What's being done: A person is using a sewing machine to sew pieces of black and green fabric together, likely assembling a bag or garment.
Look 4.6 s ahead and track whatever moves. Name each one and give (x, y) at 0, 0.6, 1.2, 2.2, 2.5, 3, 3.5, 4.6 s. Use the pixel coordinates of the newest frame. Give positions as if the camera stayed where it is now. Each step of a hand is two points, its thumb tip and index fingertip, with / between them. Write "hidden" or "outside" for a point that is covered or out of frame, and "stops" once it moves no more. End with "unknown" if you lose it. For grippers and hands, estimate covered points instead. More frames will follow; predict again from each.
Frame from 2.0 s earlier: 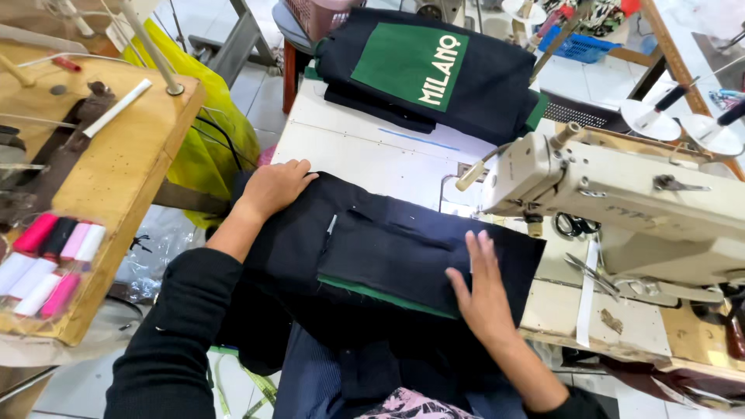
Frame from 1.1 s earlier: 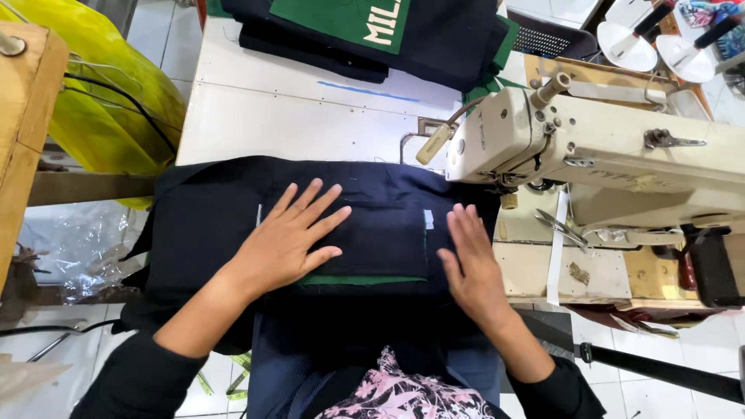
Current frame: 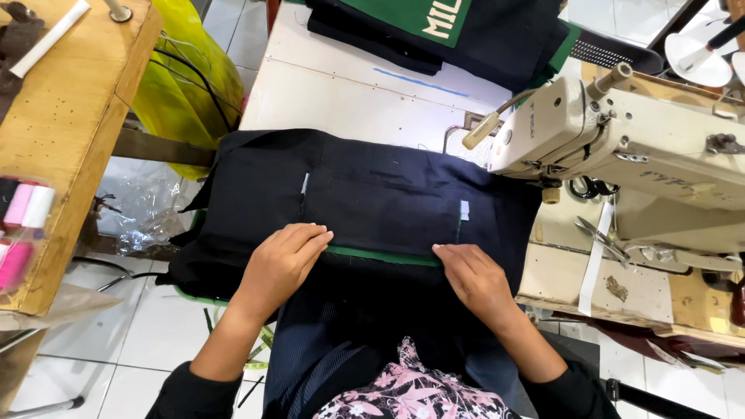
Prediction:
black fabric panel with green pocket: (375, 215) (369, 223) (370, 219) (334, 228) (303, 185) (365, 232) (389, 233) (359, 184)
left hand: (325, 243)/(328, 238) (337, 274)/(322, 282) (261, 271)/(265, 274) (295, 163)/(284, 156) (260, 134)/(250, 88) (359, 244)/(367, 203) (392, 236)/(397, 197) (356, 144)/(340, 114)
right hand: (441, 258)/(434, 250) (463, 236)/(444, 238) (477, 220)/(472, 200) (439, 276)/(444, 253) (402, 103)/(406, 87) (429, 249)/(447, 215) (473, 242)/(481, 218) (413, 172)/(411, 142)

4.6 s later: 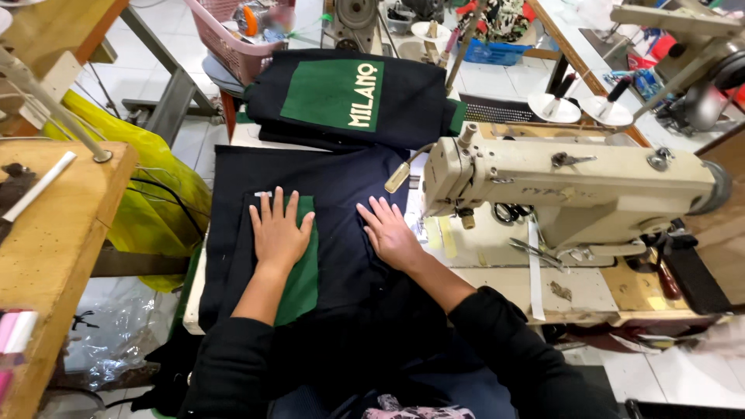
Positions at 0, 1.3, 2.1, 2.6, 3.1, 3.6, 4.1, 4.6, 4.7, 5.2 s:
white strip: (536, 270) (536, 270) (536, 270) (536, 270) (536, 270) (536, 270) (536, 270) (516, 245) (524, 250) (524, 250)
left hand: (312, 216)/(294, 195) (422, 226)/(411, 214) (393, 215)/(390, 222) (422, 274)/(423, 263) (418, 229)/(424, 234) (428, 224)/(425, 236) (401, 259)/(406, 267) (370, 220)/(377, 242) (371, 222)/(378, 246) (459, 299)/(461, 298)
right hand: (364, 228)/(357, 205) (434, 228)/(435, 226) (441, 236)/(433, 229) (447, 248)/(436, 233) (404, 369)/(387, 367) (425, 373)/(403, 366) (493, 308)/(478, 303) (440, 211)/(438, 217) (450, 237)/(444, 241) (515, 369)/(502, 368)

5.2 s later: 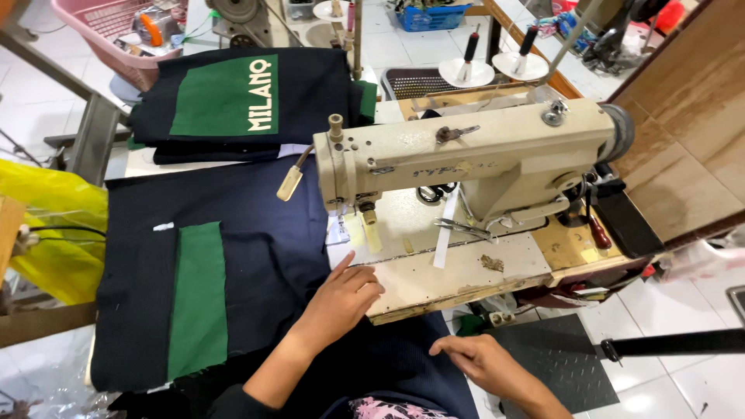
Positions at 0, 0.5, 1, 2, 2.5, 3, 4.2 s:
metal thread snips: (464, 228) (464, 228) (464, 228) (471, 292) (431, 321) (440, 258) (422, 209)
left hand: (376, 294)/(376, 293) (378, 300)/(378, 307) (389, 331)/(384, 334) (402, 298)/(404, 299) (407, 277)/(408, 274) (386, 273)/(387, 268) (336, 228)/(331, 227)
right hand: (447, 352)/(434, 354) (355, 228)/(363, 221) (364, 276)/(365, 237) (444, 291)/(440, 288) (431, 305)/(408, 304) (439, 256)/(432, 265) (386, 245)/(397, 233)

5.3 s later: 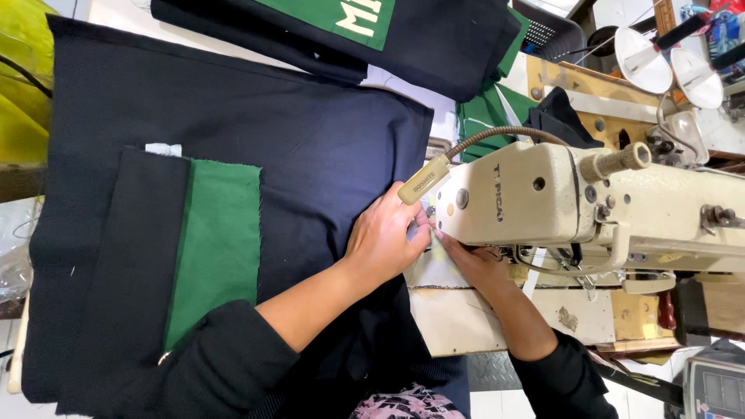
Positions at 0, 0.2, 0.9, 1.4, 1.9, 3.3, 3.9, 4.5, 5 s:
left hand: (423, 228)/(413, 228) (423, 229)/(413, 228) (422, 228)/(412, 228) (422, 226)/(411, 227) (423, 224)/(417, 224) (422, 227)/(417, 225) (421, 226)/(415, 225) (417, 226)/(414, 214) (403, 218)/(401, 208)
right hand: (437, 236)/(452, 228) (436, 233)/(456, 222) (444, 244)/(458, 226) (439, 249)/(451, 234) (430, 245)/(440, 228) (440, 239)/(437, 220) (439, 235)/(435, 219) (458, 208)/(456, 194) (520, 257)/(526, 252)

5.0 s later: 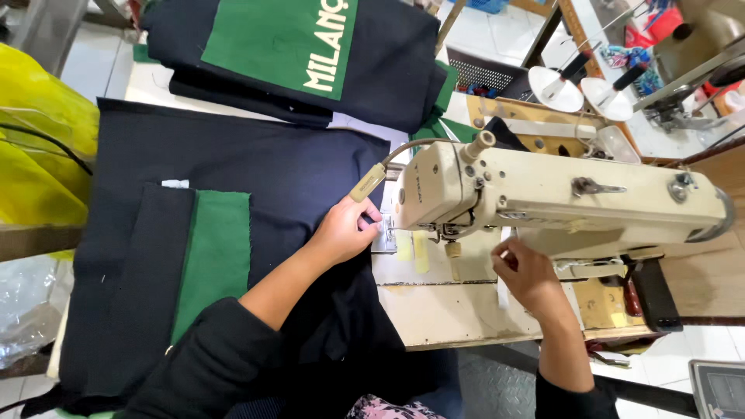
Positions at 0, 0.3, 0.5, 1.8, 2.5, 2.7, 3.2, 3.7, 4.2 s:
black fabric panel with green pocket: (239, 247) (239, 247) (239, 247) (261, 271) (268, 279) (280, 281) (275, 286) (256, 290) (82, 384)
left hand: (376, 227)/(374, 220) (370, 226)/(372, 218) (338, 250)/(340, 240) (247, 301)/(232, 255) (221, 250)/(224, 222) (228, 253)/(228, 239) (227, 260)/(229, 239) (173, 244)/(178, 233) outside
right hand: (487, 257)/(494, 254) (398, 242)/(404, 228) (396, 236)/(398, 231) (385, 268)/(387, 249) (350, 288)/(347, 262) (381, 266)/(390, 244) (385, 263)/(393, 252) (336, 284)/(328, 281) outside/(284, 388)

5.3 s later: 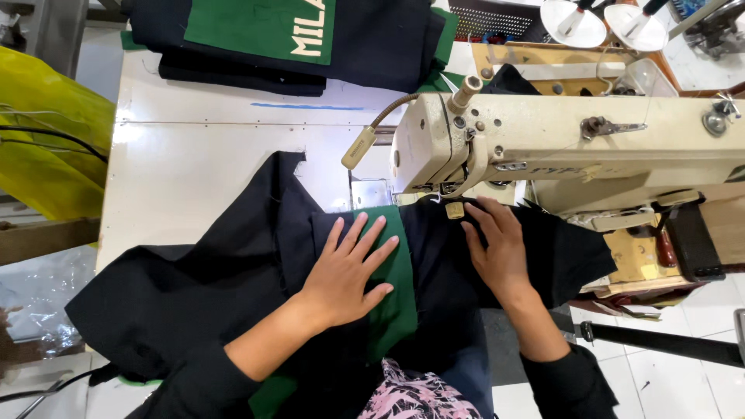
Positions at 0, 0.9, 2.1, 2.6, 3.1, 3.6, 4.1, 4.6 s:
black fabric panel with green pocket: (343, 285) (338, 273) (335, 275) (336, 267) stops
left hand: (390, 287)/(396, 240) (385, 251)/(377, 205) (351, 207)/(354, 196) (356, 205)/(370, 198) (360, 181)/(366, 173) (358, 197)/(375, 187) (358, 201)/(364, 198) (363, 194)/(366, 197)
right hand: (461, 225)/(464, 204) (419, 340)/(408, 329) (415, 297)/(412, 294) (402, 284)/(412, 276) (417, 312)/(429, 309) (403, 304)/(416, 303) (403, 306)/(403, 293) (391, 283)/(392, 284)

